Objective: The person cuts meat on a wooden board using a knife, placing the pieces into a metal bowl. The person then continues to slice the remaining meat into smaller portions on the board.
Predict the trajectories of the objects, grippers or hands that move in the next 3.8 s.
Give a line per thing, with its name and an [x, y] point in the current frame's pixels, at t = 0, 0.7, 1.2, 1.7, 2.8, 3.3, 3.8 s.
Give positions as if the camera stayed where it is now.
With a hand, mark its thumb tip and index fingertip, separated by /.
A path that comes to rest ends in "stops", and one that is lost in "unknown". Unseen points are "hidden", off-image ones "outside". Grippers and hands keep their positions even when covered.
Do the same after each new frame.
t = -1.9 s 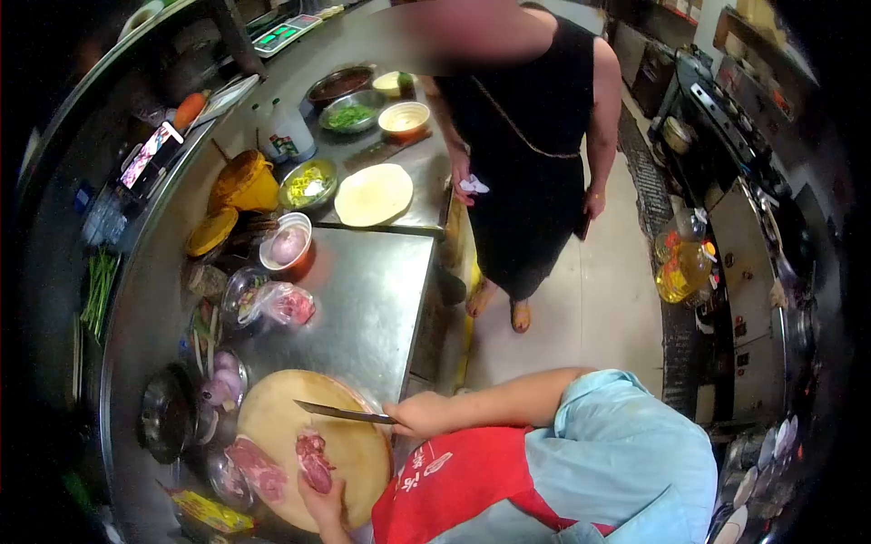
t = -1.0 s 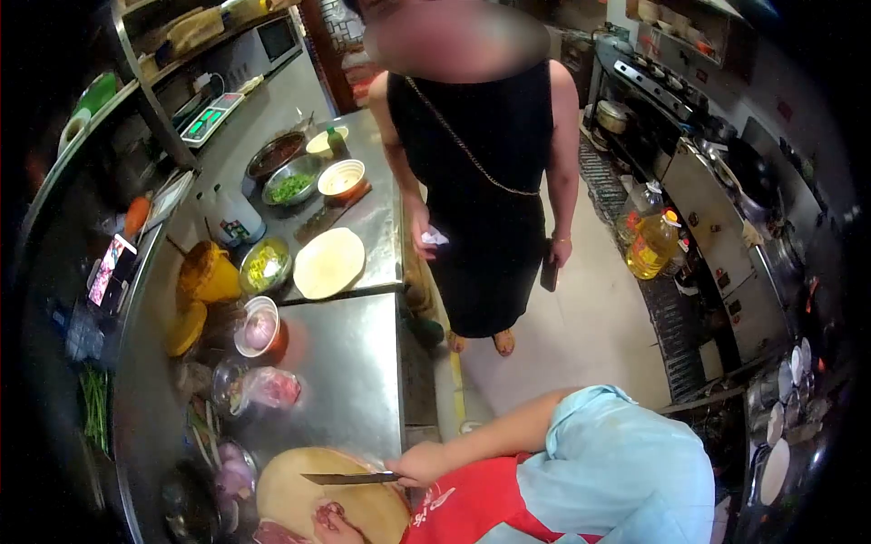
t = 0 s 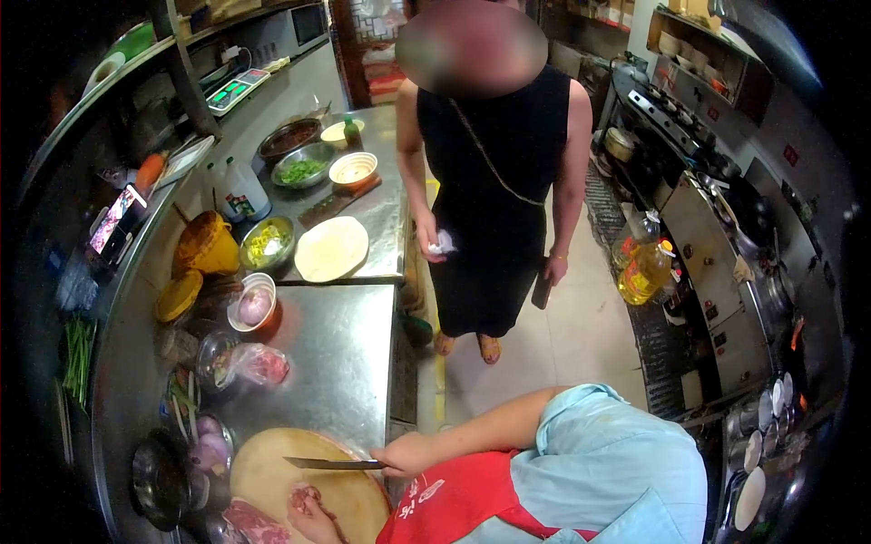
cleaver with wooden handle: [335, 464] [334, 457] [321, 517] [305, 524] [345, 474] [344, 478] hidden
left hand: [309, 498]/[308, 498] [330, 526]/[305, 526] [329, 527]/[310, 530] [326, 527]/[311, 529] [312, 529]/[305, 525] [322, 525]/[314, 521] unknown
right hand: [385, 473]/[383, 457] [387, 459]/[385, 452] [364, 508]/[346, 502] [337, 506]/[326, 499] [394, 470]/[386, 456] [399, 475]/[395, 464] unknown

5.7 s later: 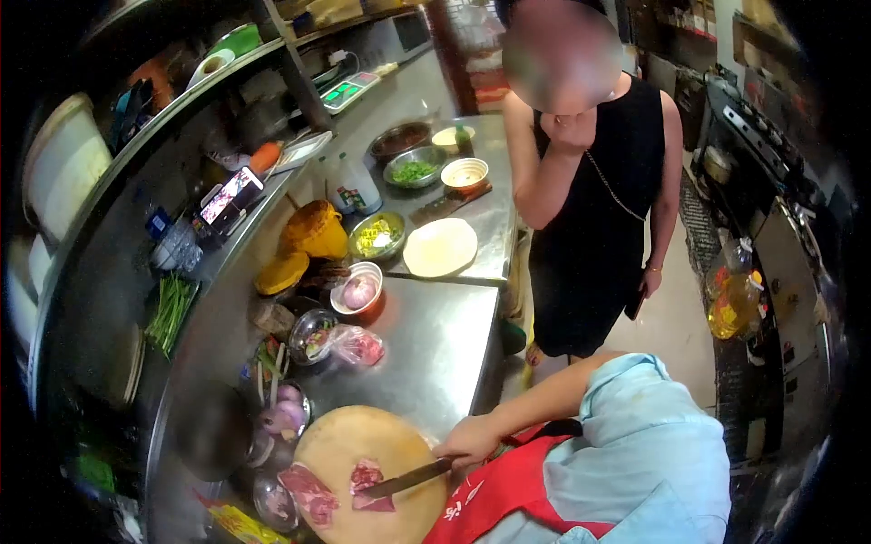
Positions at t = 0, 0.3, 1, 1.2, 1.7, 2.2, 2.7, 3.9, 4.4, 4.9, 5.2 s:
fatty chunk of raw meat: [366, 476] [366, 476] [339, 454] [344, 461] stops
thick strip of raw meat: [373, 500] [373, 500] [374, 493] [374, 496] [373, 497] [352, 506] [350, 497] [393, 510] stops

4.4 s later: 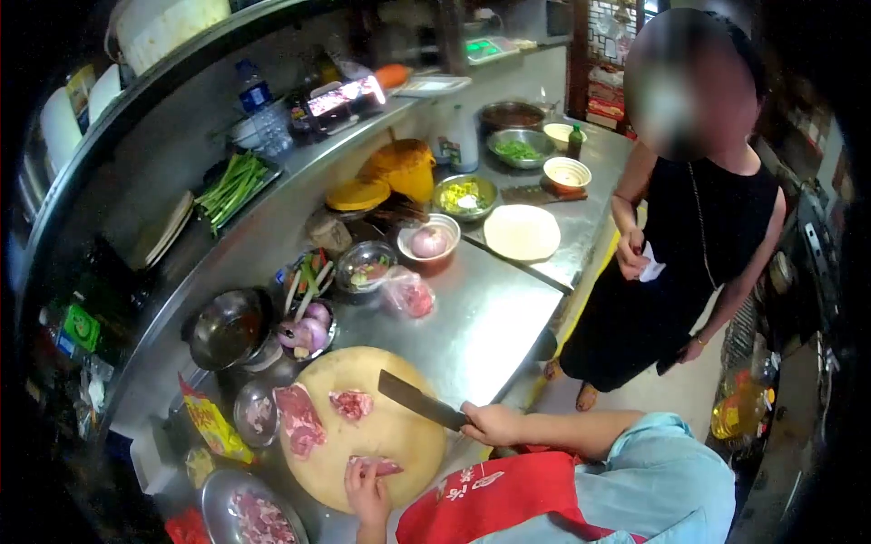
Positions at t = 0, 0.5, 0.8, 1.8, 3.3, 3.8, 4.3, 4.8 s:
cleaver with wooden handle: [421, 401] [419, 402] [420, 403] [353, 470] hidden [400, 411] [384, 447] [356, 476]
thick strip of raw meat: [378, 466] [381, 466] [376, 461] [361, 461] hidden [392, 442] stops
thin strip of raw meat: hidden hidden hidden hidden hidden [367, 474] [358, 476] [342, 478]
left hand: [380, 483]/[372, 466] [376, 468]/[374, 459] [369, 467]/[368, 457] [365, 482]/[359, 479] unknown
right hand: [463, 430]/[469, 417] [462, 433]/[469, 422] [460, 435]/[468, 427] [407, 471]/[400, 461] unknown

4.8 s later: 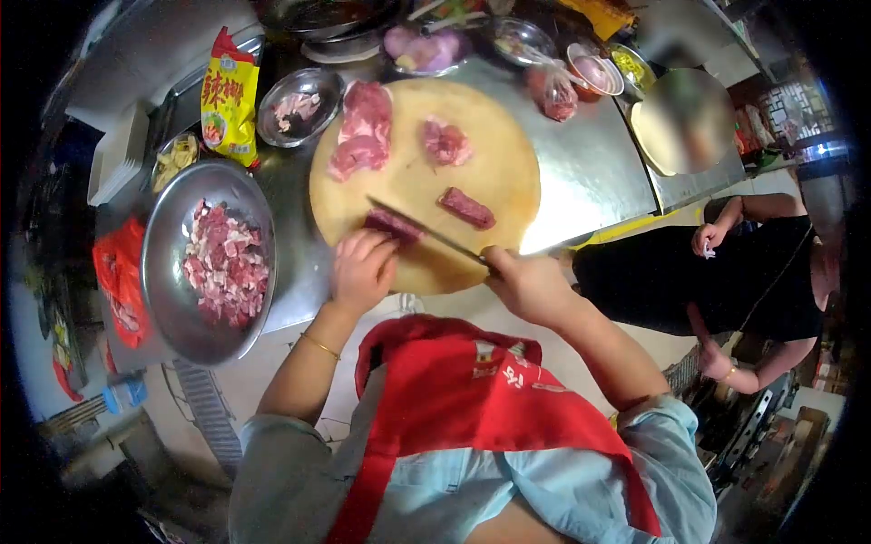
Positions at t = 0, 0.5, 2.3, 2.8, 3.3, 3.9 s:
cleaver with wooden handle: [429, 231] [428, 231] [386, 207] [456, 198] [526, 231] [541, 238]
left hand: [390, 258]/[391, 242] [396, 266]/[383, 253] [399, 213]/[396, 209] [483, 203]/[503, 202] [517, 261]/[516, 268] [429, 234]/[414, 217]
right hand: [493, 280]/[496, 262] [470, 241]/[460, 231] unknown

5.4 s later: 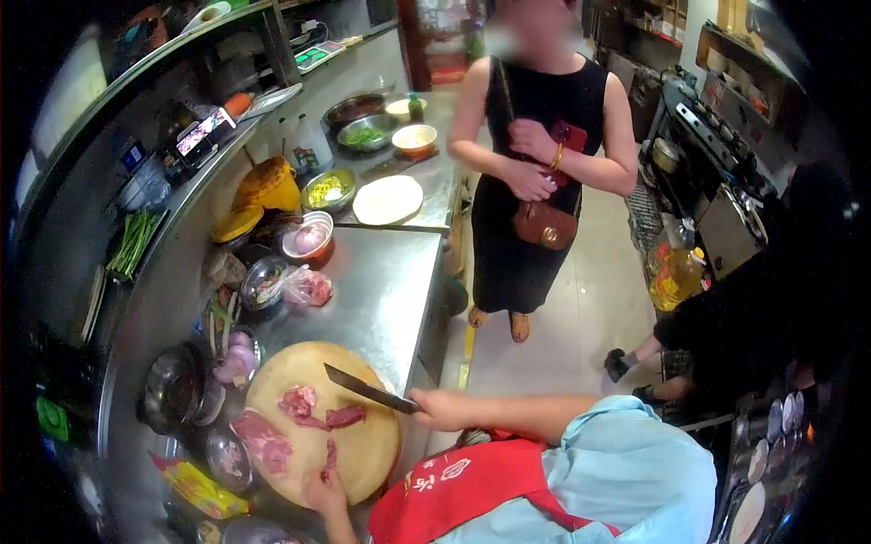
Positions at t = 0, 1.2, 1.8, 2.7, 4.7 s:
cleaver with wooden handle: [367, 390] [371, 386] [332, 468] [355, 466] [387, 391]
thin strip of raw meat: [329, 457] [334, 469] [333, 467] [334, 478] hidden
left hand: [335, 472]/[324, 469] [338, 467]/[337, 486] [336, 477]/[326, 472] [338, 483]/[327, 480] [309, 491]/[298, 487]
right hand: [417, 416]/[420, 404] [418, 406]/[409, 391] [394, 476]/[378, 463] [413, 474]/[406, 460] [430, 410]/[427, 399]

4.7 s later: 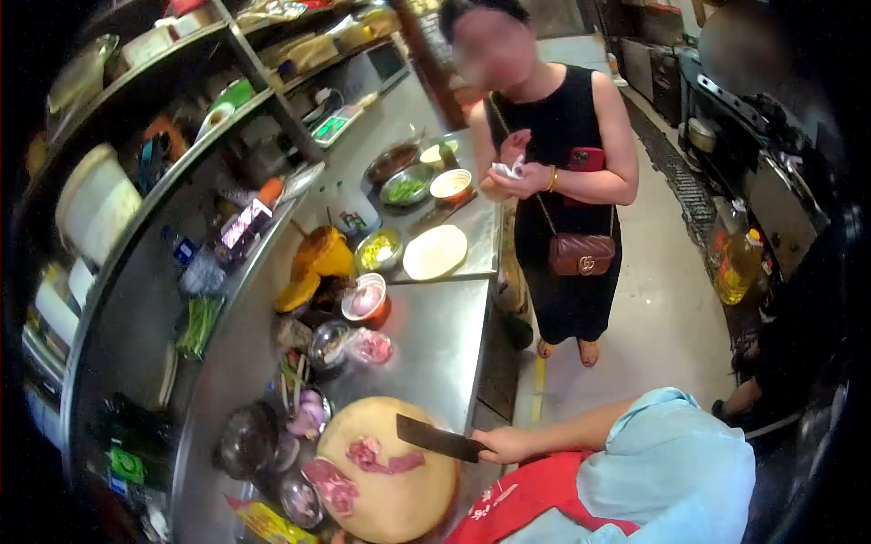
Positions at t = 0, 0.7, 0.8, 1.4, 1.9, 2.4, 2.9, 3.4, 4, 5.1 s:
cleaver with wooden handle: [438, 439] [432, 426] [432, 424] [450, 427] [433, 423] [436, 426] [413, 455] [387, 495] [400, 484] [380, 504]
thin strip of raw meat: [374, 468] [376, 469] [374, 468] [382, 480] [388, 490] [393, 497] [392, 495] [387, 492] [389, 497] [393, 504]
left hand: [367, 526]/[357, 523] [378, 478]/[374, 461] [377, 477]/[374, 461] [390, 494]/[385, 501] [391, 485]/[389, 496] [394, 504]/[390, 511] [399, 507]/[385, 504] [390, 504]/[384, 498] [393, 505]/[382, 500] [396, 511]/[390, 509]
right hand: [479, 454]/[477, 444] [478, 444]/[478, 432] [476, 444]/[476, 431] [481, 444]/[484, 430] [473, 447]/[478, 436] [480, 452]/[478, 437] [467, 478]/[457, 461] [434, 496]/[424, 488] [444, 489]/[438, 479] [423, 504]/[419, 495]

